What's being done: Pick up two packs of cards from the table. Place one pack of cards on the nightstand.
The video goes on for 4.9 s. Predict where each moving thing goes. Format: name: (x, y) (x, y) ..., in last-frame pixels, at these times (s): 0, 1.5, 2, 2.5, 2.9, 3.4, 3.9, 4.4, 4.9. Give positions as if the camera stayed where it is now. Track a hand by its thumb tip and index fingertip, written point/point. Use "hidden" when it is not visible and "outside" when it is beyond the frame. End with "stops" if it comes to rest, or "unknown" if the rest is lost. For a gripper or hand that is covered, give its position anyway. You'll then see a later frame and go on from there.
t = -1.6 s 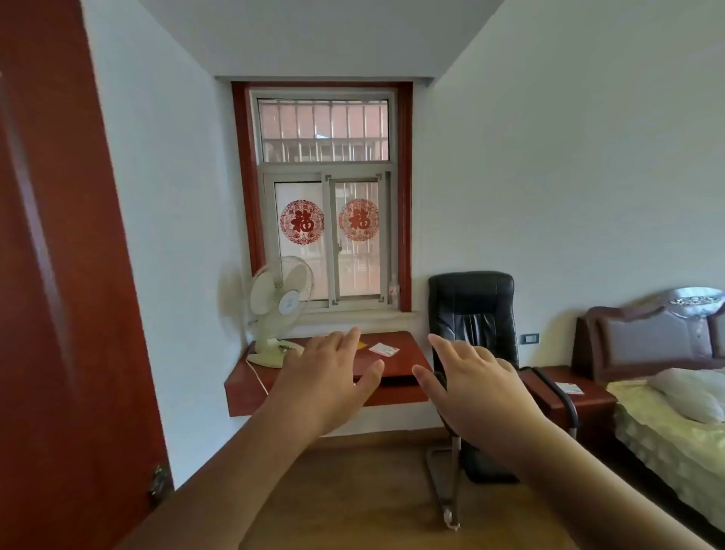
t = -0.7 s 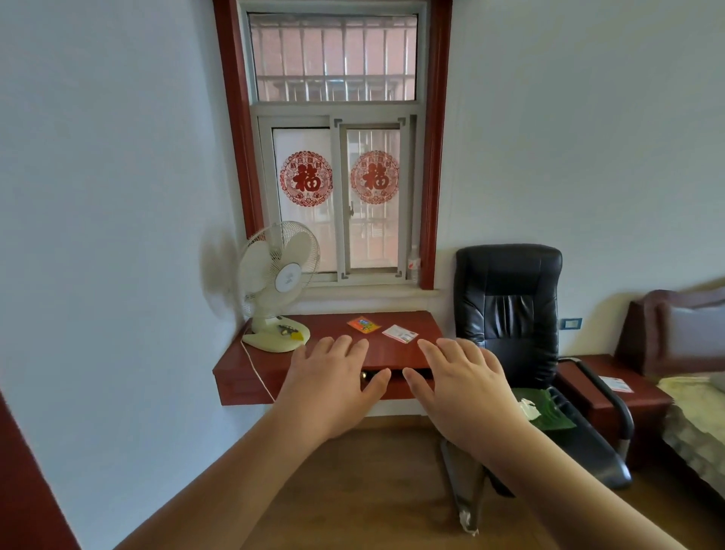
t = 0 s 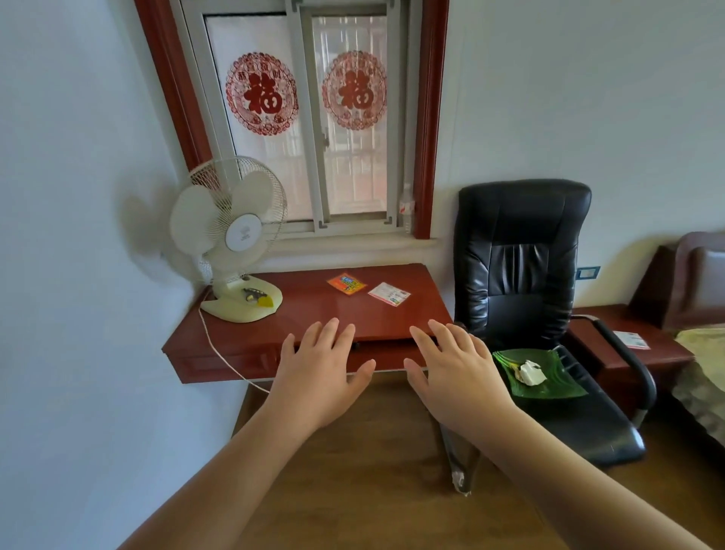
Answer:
orange packet with cartoon print: (347, 284) (347, 284) (347, 284) (347, 284) (349, 285) (347, 289) (341, 294) (346, 292) (362, 286)
left hand: (371, 357)/(351, 318) (361, 275)/(355, 266) (359, 268)/(357, 265) (352, 276)/(349, 278) (347, 285)/(331, 285) (348, 289)/(332, 297) (338, 293)/(332, 295) (341, 293)/(345, 290) (356, 281)/(362, 278)
right hand: (403, 356)/(412, 320) (371, 277)/(379, 270) (379, 276)/(384, 271) (380, 283)/(383, 273) (384, 289)/(391, 279) (382, 294)/(399, 286) (385, 295)/(401, 289) (389, 291)/(391, 295) (404, 292)/(403, 294)

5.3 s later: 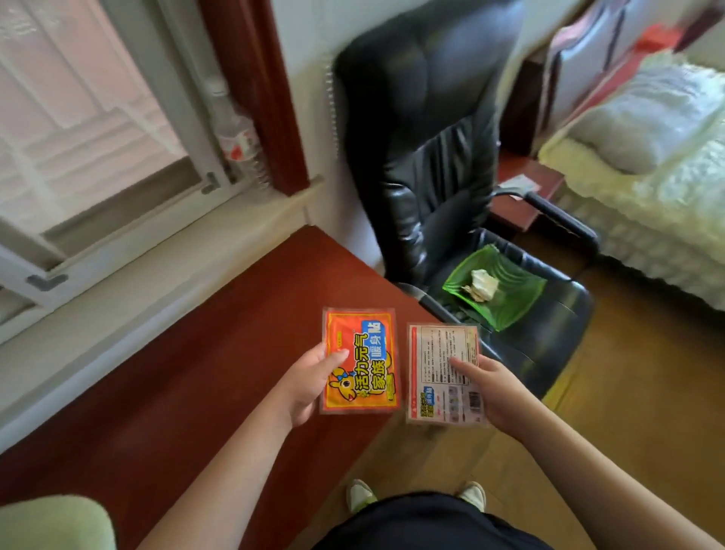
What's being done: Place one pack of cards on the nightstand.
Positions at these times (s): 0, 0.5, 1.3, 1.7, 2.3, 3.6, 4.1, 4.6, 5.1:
orange packet with cartoon print: (360, 361) (545, 397) (697, 385) (718, 327) outside (700, 163) (670, 150) (597, 142) (557, 145)
white packet with printed text: (446, 374) (646, 450) outside outside outside outside outside (642, 115) (578, 121)
left hand: (347, 350)/(357, 343) (550, 384)/(556, 381) (718, 366)/(722, 368) outside outside (711, 144)/(710, 147) (681, 133)/(676, 135) (601, 128)/(598, 128) (559, 135)/(553, 136)
right hand: (450, 360)/(442, 361) (660, 439)/(639, 432) outside outside outside outside outside/(719, 129) (640, 112)/(631, 120) (575, 120)/(569, 126)

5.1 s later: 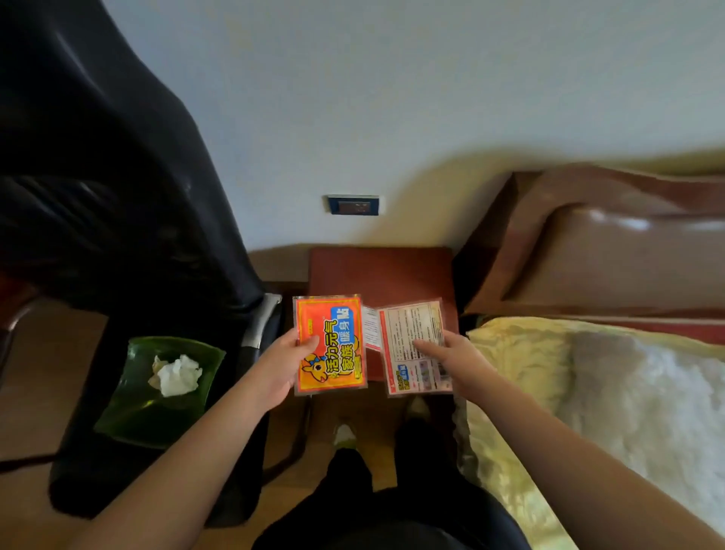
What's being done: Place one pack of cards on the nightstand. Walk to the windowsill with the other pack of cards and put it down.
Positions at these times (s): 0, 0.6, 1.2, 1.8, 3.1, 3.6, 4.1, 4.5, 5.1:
orange packet with cartoon print: (330, 344) (332, 351) (328, 361) (324, 378) (340, 325) (369, 371) outside outside outside
white packet with printed text: (415, 348) (384, 327) (375, 332) (377, 336) (436, 334) (465, 443) outside outside hidden
left hand: (320, 336)/(327, 328) (324, 345)/(326, 344) (318, 359)/(322, 357) (315, 375)/(318, 373) (323, 311)/(335, 302) (363, 348)/(377, 350) outside outside outside
right hand: (413, 342)/(411, 340) (380, 324)/(384, 320) (376, 330)/(382, 314) (373, 335)/(384, 313) (442, 325)/(434, 318) (477, 439)/(470, 419) outside outside unknown

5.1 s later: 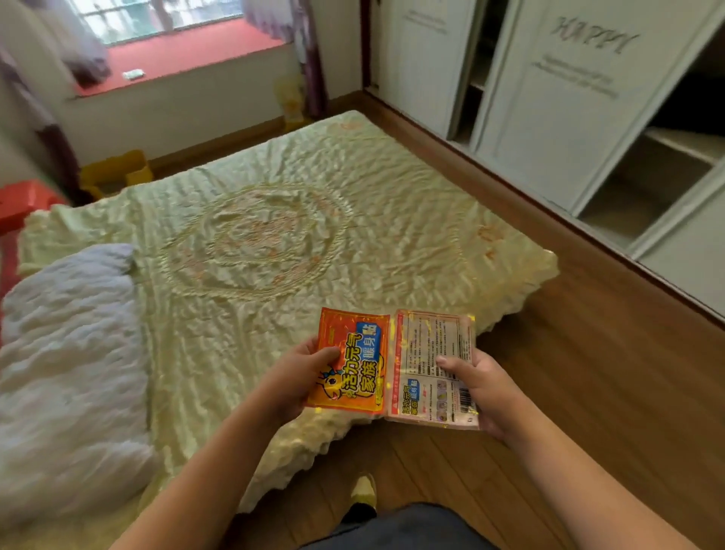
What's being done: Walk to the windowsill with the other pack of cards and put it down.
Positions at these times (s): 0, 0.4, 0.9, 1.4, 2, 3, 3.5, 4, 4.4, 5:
orange packet with cartoon print: (351, 362) (439, 316) (596, 305) (669, 275) (680, 184) (709, 137) (651, 109) (618, 90) (599, 75) (563, 63)
white packet with printed text: (434, 369) (522, 347) (680, 350) outside outside outside (705, 114) (664, 91) (635, 72) (590, 54)
left hand: (338, 353)/(345, 347) (429, 301)/(439, 298) (587, 288)/(599, 291) (664, 255)/(674, 262) (677, 168)/(683, 175) (703, 123)/(706, 128) (644, 99)/(645, 103) (613, 80)/(612, 85) (594, 70)/(593, 70) (559, 59)/(556, 60)
right hand: (436, 362)/(427, 353) (529, 339)/(520, 329) (691, 342)/(673, 334) outside outside outside (708, 107)/(699, 112) (665, 84)/(658, 91) (637, 66)/(630, 72) (592, 48)/(583, 54)

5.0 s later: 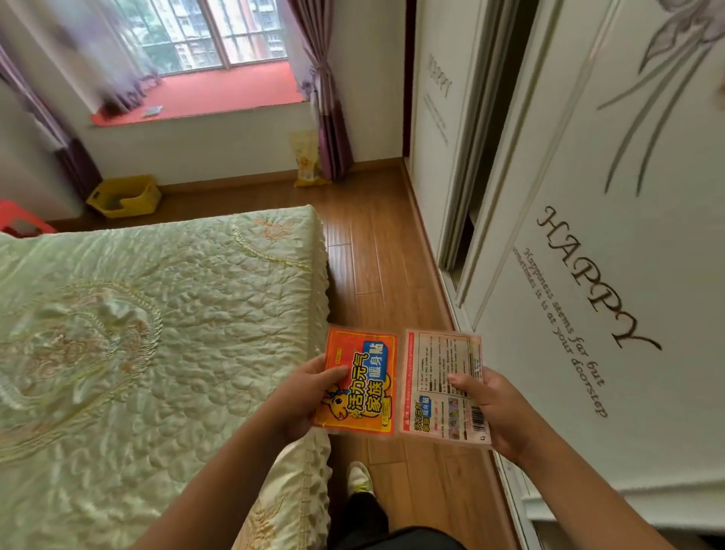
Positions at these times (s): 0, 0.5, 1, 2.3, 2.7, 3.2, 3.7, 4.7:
orange packet with cartoon print: (358, 381) (296, 280) (314, 218) (314, 122) (326, 100) (308, 89) (274, 78) (223, 75)
white packet with printed text: (445, 386) (373, 277) (375, 211) (353, 114) (361, 92) (337, 77) (299, 63) (242, 62)
left hand: (348, 370)/(355, 362) (287, 272)/(294, 268) (305, 210)/(311, 209) (299, 114)/(309, 119) (313, 93)/(321, 97) (294, 84)/(303, 87) (262, 74)/(271, 78) (210, 72)/(220, 75)
right hand: (450, 377)/(441, 369) (374, 270)/(370, 270) (375, 204)/(372, 207) (352, 109)/(351, 114) (361, 87)/(358, 92) (337, 73)/(335, 77) (298, 58)/(296, 63) (240, 59)/(237, 62)

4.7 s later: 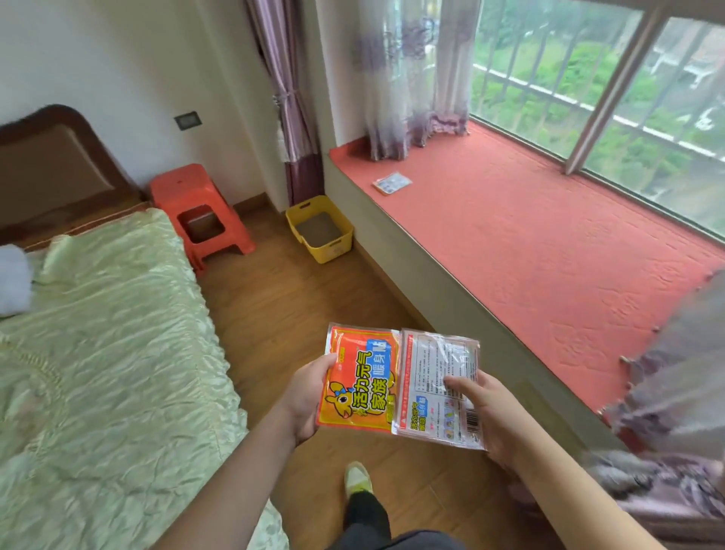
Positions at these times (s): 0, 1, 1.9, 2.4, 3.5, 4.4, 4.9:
orange packet with cartoon print: (361, 379) (336, 208) (316, 143) (342, 125) (370, 130) hidden hidden
white packet with printed text: (441, 389) (385, 205) (352, 144) (372, 131) (389, 130) (391, 184) (393, 184)
left hand: (334, 358)/(357, 369) (319, 193)/(334, 203) (305, 131)/(317, 138) (336, 115)/(346, 120) (393, 120)/(398, 127) (386, 176)/(389, 179) (390, 176)/(391, 176)
right hand: (443, 378)/(434, 371) (386, 198)/(383, 197) (353, 140)/(352, 140) (373, 126)/(372, 127) (392, 125)/(402, 127) (397, 187)/(400, 185) (400, 188)/(403, 190)

